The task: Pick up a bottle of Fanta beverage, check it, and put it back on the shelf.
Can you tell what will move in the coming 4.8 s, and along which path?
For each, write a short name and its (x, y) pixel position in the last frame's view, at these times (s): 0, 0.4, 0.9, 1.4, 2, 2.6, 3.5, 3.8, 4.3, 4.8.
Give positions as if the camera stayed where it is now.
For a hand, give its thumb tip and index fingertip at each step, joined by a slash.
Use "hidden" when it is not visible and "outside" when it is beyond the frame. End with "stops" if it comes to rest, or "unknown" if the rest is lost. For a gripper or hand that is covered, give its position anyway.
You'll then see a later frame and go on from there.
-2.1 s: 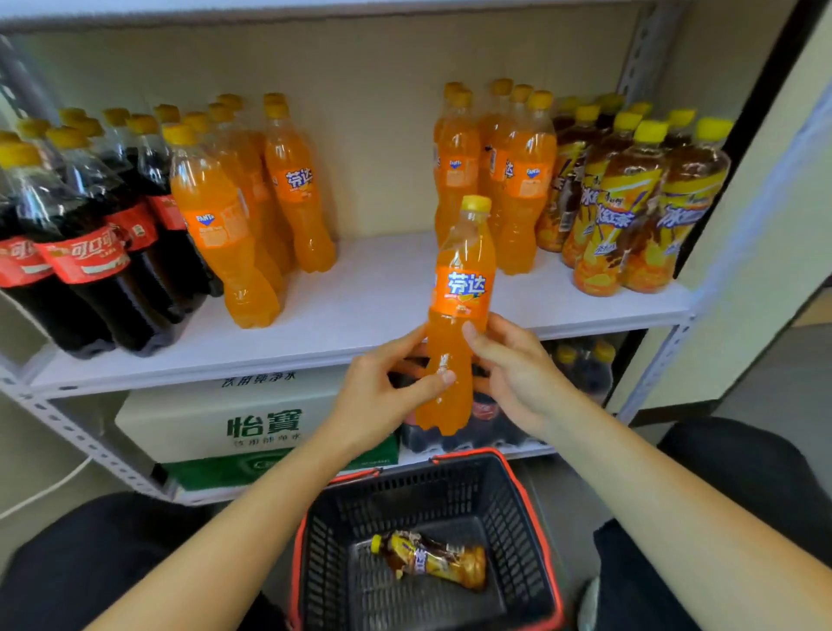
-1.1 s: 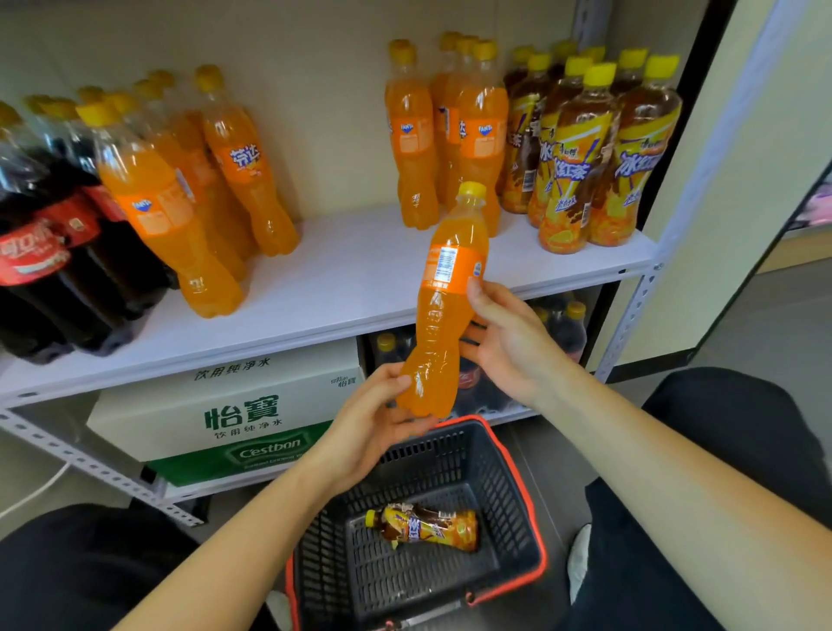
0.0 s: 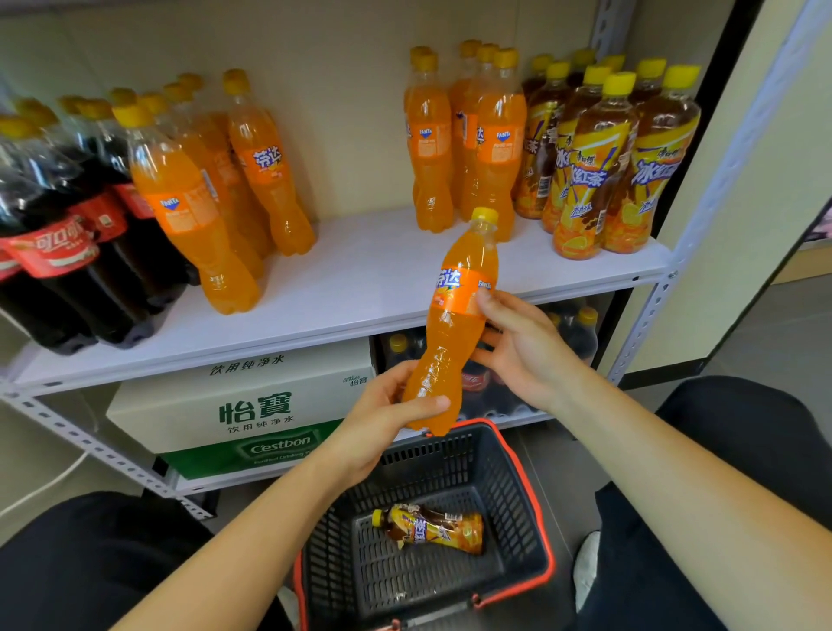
orange Fanta bottle: (455, 323) (454, 337) (442, 381) (426, 392) (446, 349) (455, 306) (465, 243) (453, 182) (445, 164) (444, 155)
orange Fanta bottle: (268, 165) (268, 165) (268, 165) (268, 165) (268, 165) (268, 165) (268, 165) (268, 165) (267, 167) (301, 180)
left hand: (447, 397)/(445, 369) (454, 413)/(432, 378) (399, 353)/(389, 308) (392, 356)/(393, 356) (419, 408)/(419, 334) (421, 364)/(412, 301) (385, 320)/(392, 300) (324, 247)/(312, 222) (311, 215)/(261, 197) (329, 234)/(301, 217)
right hand: (476, 293)/(458, 293) (461, 306)/(449, 301) (431, 396)/(425, 343) (417, 423)/(409, 358) (451, 329)/(449, 316) (465, 312)/(460, 284) (451, 268)/(483, 209) (431, 214)/(471, 144) (431, 231)/(453, 204) (431, 227)/(450, 207)

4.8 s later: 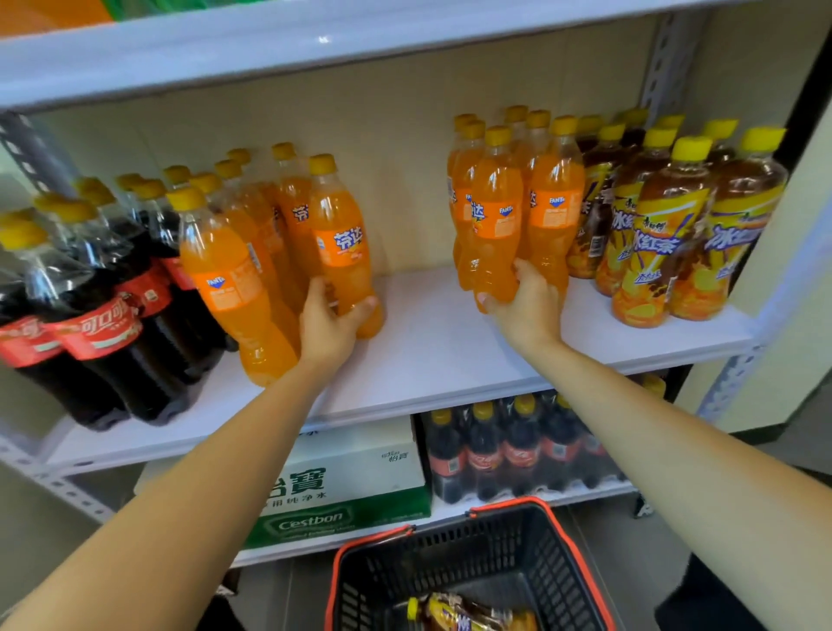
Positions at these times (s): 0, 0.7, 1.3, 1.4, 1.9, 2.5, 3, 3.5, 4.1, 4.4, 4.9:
orange Fanta bottle: (345, 247) (490, 445) (539, 429) (536, 422) (531, 416) (549, 419) (539, 404) (530, 411) (500, 478) (476, 524) (475, 518)
left hand: (371, 300)/(342, 282) (476, 513)/(475, 459) (485, 522)/(469, 470) (468, 500)/(465, 461) (471, 509)/(447, 448) (483, 516)/(448, 440) (464, 489)/(449, 432) (485, 508)/(469, 446) (421, 444)/(418, 401) (433, 442)/(423, 390) (392, 428)/(391, 397)
right hand: (478, 294)/(498, 272) (505, 433)/(480, 394) (550, 406)/(537, 376) (547, 419)/(541, 377) (552, 409)/(549, 368) (560, 398)/(548, 368) (542, 408)/(544, 363) (539, 418)/(534, 366) (492, 507)/(490, 438) (471, 540)/(465, 448) (470, 536)/(465, 441)

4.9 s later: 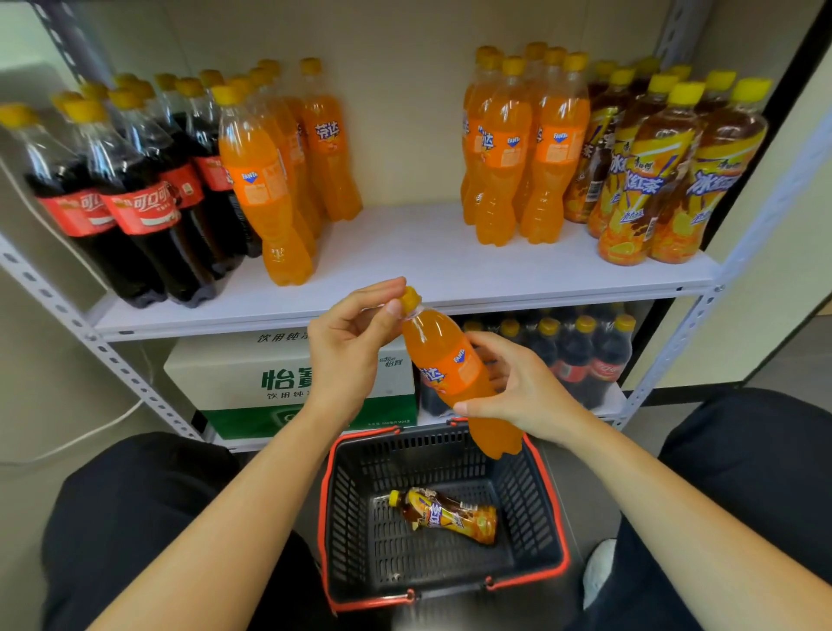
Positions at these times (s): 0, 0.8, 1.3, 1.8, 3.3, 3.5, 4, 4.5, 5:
orange Fanta bottle: (455, 372) (473, 356) (501, 321) (507, 293) (577, 159) stops
orange Fanta bottle: (261, 189) (261, 189) (261, 189) (261, 189) (420, 263) (444, 309) (415, 342) (407, 333) (421, 350)
left hand: (395, 308)/(396, 283) (436, 347)/(439, 302) (477, 426)/(472, 332) (449, 373)/(460, 327) (439, 294)/(403, 245) (461, 327)/(430, 285) (416, 328)/(411, 316) (401, 326)/(386, 300) (430, 349)/(401, 310)
right hand: (449, 404)/(454, 336) (468, 368)/(467, 330) (501, 307)/(497, 300) (507, 285)/(507, 276) (455, 341)/(469, 288) (454, 384)/(469, 348) (449, 410)/(459, 366) (461, 397)/(462, 356) (433, 403)/(447, 344)

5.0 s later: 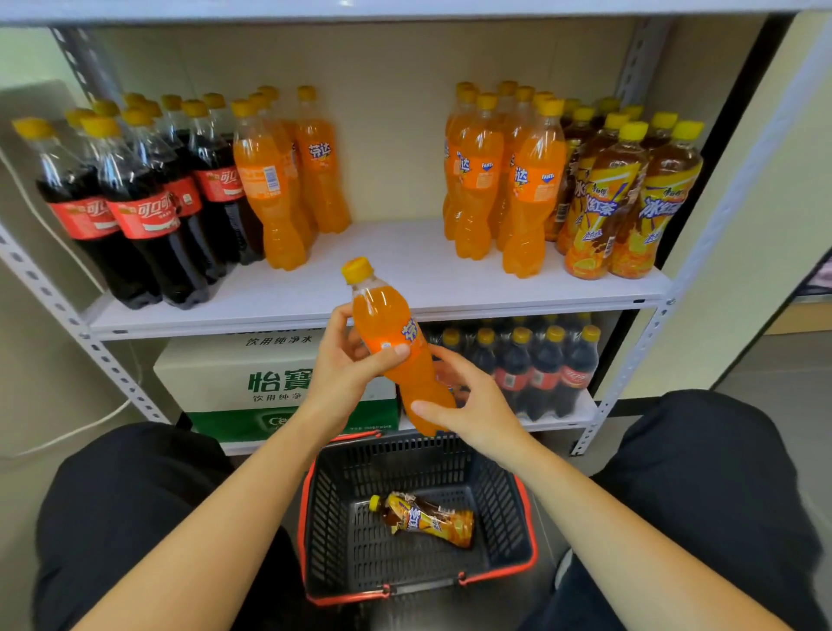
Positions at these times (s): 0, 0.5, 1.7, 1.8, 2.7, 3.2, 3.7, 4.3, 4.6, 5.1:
orange Fanta bottle: (398, 349) (436, 368) (463, 326) (479, 314) (480, 316) (489, 259) (485, 192) stops
orange Fanta bottle: (265, 186) (265, 186) (265, 186) (265, 186) (265, 186) (265, 186) (264, 181) (297, 199) (366, 224) (406, 294)
left hand: (405, 346)/(381, 313) (416, 329)/(415, 303) (433, 359)/(439, 321) (445, 387)/(445, 324) (437, 362)/(439, 322) (404, 347)/(418, 309) (301, 246)/(250, 213) (326, 253)/(305, 229) (382, 274)/(370, 249) (404, 296)/(401, 285)
right hand: (409, 398)/(423, 345) (427, 406)/(445, 350) (446, 352)/(456, 323) (464, 334)/(467, 316) (495, 310)/(468, 309) (479, 283)/(489, 257) (466, 228)/(510, 191) (470, 257)/(502, 228) (409, 324)/(422, 289) (417, 379)/(435, 343)

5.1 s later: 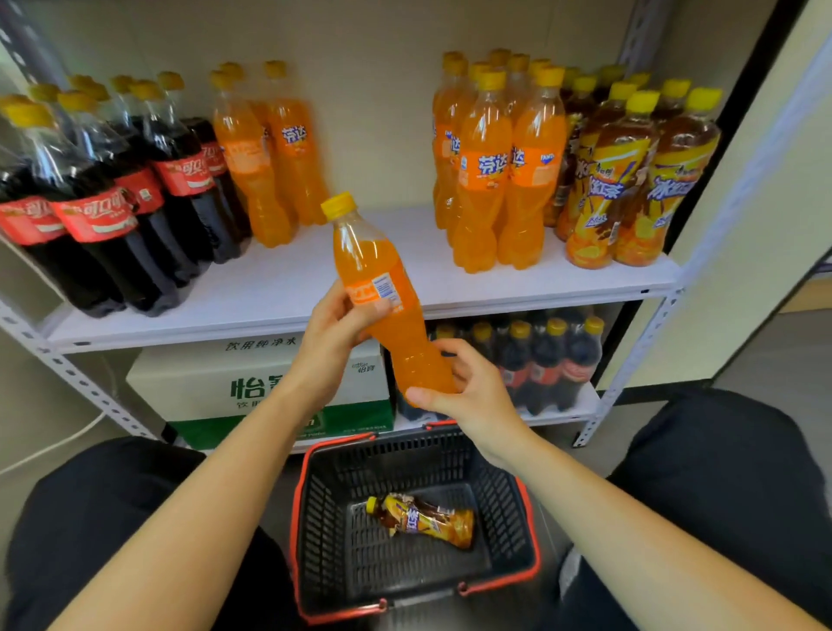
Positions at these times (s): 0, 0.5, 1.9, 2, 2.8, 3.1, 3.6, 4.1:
orange Fanta bottle: (387, 302) (363, 313) (367, 320) (369, 319) (408, 365) (417, 364) (412, 370) (420, 362)
left hand: (388, 300)/(385, 286) (354, 301)/(352, 286) (343, 299)/(326, 275) (347, 302)/(328, 272) (421, 361)/(401, 306) (391, 319)/(392, 285) (367, 313)/(383, 318) (385, 328)/(387, 288)
right hand: (406, 388)/(426, 346) (423, 369)/(428, 345) (443, 352)/(441, 333) (447, 349)/(437, 338) (408, 400)/(423, 339) (416, 398)/(429, 338) (416, 406)/(421, 339) (417, 390)/(424, 340)

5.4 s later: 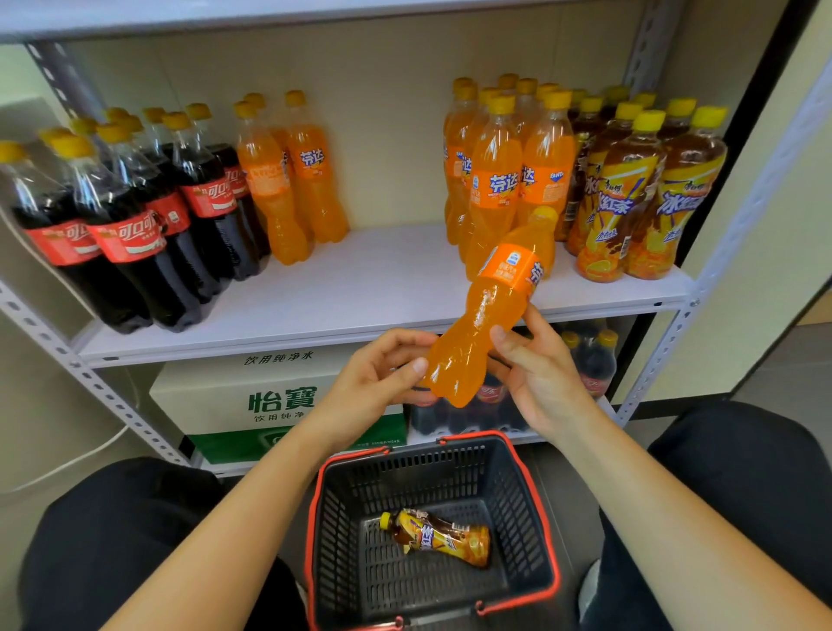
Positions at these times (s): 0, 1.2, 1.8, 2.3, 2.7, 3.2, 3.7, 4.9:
orange Fanta bottle: (491, 308) (410, 183) (416, 169) (423, 160) stops
orange Fanta bottle: (269, 183) (262, 179) (273, 184) (278, 190) (287, 194) (325, 225) (354, 280) (362, 299)
left hand: (424, 360)/(433, 342) (298, 235)/(267, 215) (307, 233)/(287, 216) (312, 245)/(299, 222) (328, 248)/(325, 232) (339, 232)/(326, 206) (325, 272)/(323, 249) (339, 293)/(329, 270)
right hand: (492, 327)/(493, 296) (395, 221)/(419, 181) (406, 216)/(419, 214) (410, 202)/(430, 197) (375, 235)/(390, 215) (372, 312)/(390, 274) (416, 339)/(436, 299) (445, 329)/(436, 314)

